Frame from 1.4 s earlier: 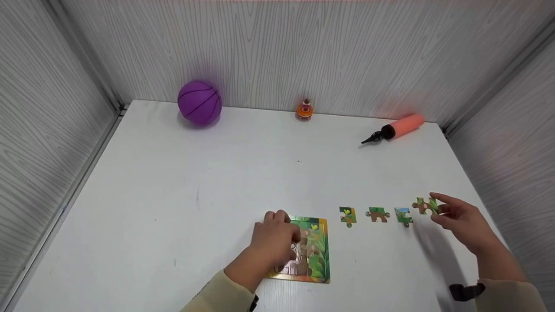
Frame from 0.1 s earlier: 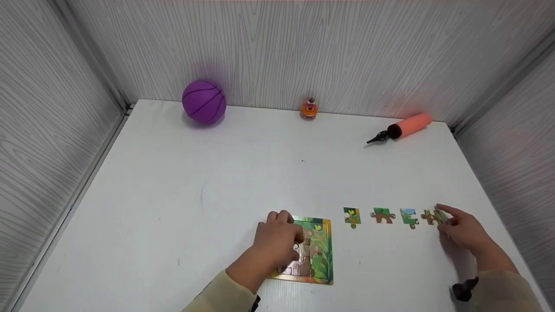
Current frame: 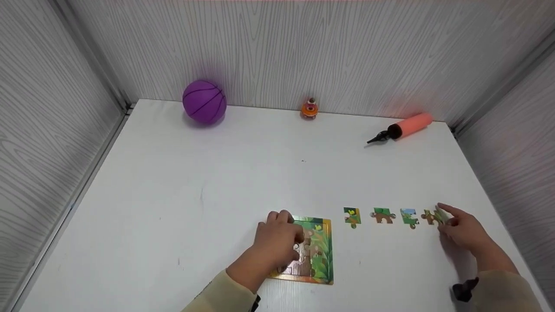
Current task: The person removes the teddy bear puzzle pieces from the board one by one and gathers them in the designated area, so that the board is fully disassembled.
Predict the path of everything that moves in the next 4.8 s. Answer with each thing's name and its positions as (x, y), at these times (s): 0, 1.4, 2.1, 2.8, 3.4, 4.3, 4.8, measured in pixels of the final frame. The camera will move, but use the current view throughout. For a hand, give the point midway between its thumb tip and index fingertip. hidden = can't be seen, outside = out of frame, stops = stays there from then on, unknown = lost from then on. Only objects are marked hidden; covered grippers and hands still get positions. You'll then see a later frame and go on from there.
left hand: (298, 246) (285, 240) (284, 244) stops
right hand: (434, 212) (338, 232) (306, 241) (305, 244) (304, 243) (306, 240) (312, 239)

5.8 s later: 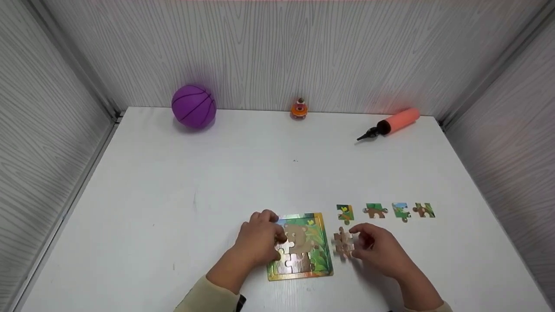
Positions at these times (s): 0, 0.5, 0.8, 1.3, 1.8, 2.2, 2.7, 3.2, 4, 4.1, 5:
right hand: (347, 239) (351, 243) (353, 242) (355, 242) (350, 241) (322, 240) (289, 244) (286, 247) (284, 244) (284, 244) (294, 239)

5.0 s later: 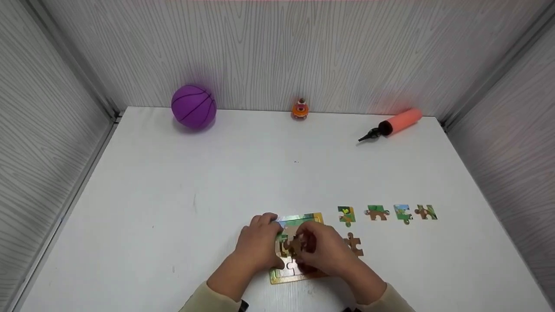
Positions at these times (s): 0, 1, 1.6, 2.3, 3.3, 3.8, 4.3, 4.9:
brown jigsaw edge piece with green and yellow strip: (292, 245) (375, 228) (385, 242) stops
right hand: (294, 242) (373, 224) (387, 238) (386, 240) (384, 233) (333, 254) (315, 266) (318, 265)

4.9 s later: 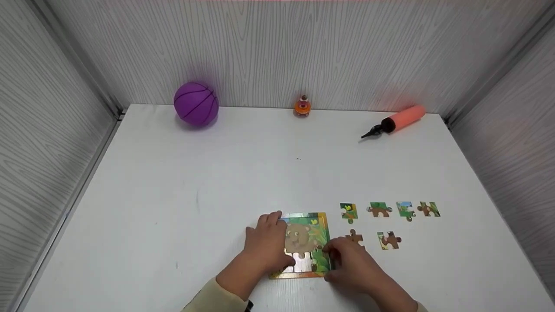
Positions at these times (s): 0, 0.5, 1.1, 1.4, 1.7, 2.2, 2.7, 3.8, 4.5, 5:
green leafy jigsaw corner piece: (320, 261) (320, 261) (321, 260) (327, 255) (345, 244) (379, 234) (395, 234) (419, 241) stops
right hand: (320, 261) (320, 261) (322, 257) (329, 251) (345, 241) (380, 230) (397, 230) (420, 237) (420, 233) (370, 235)

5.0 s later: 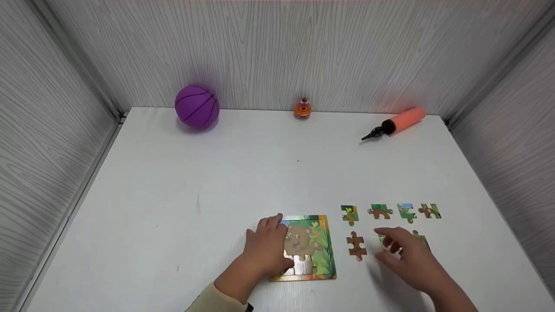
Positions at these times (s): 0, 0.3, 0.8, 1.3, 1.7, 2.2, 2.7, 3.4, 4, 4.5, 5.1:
pink and brown jigsaw edge piece: (303, 265) (303, 265) (303, 265) (302, 265) (301, 265) (300, 265) (301, 264) (325, 256) (355, 244) (393, 235) (429, 230)
right hand: (371, 237) (334, 248) (304, 262) (305, 264) (305, 264) (304, 266) (304, 263) (329, 251) (358, 241) (395, 232) (433, 227)

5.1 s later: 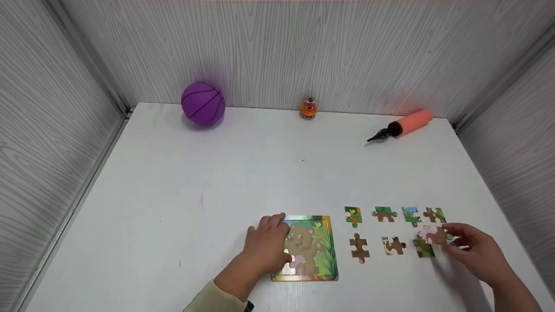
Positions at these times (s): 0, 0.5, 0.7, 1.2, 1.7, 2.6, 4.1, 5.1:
pink and brown jigsaw edge piece: (434, 235) (451, 243) stops
left hand: (287, 239) (287, 238) (287, 239) (288, 238) (288, 238) (280, 230) stops
right hand: (438, 232) (454, 239) (451, 238) (454, 239) (457, 238) (337, 236) (290, 264) (288, 265)

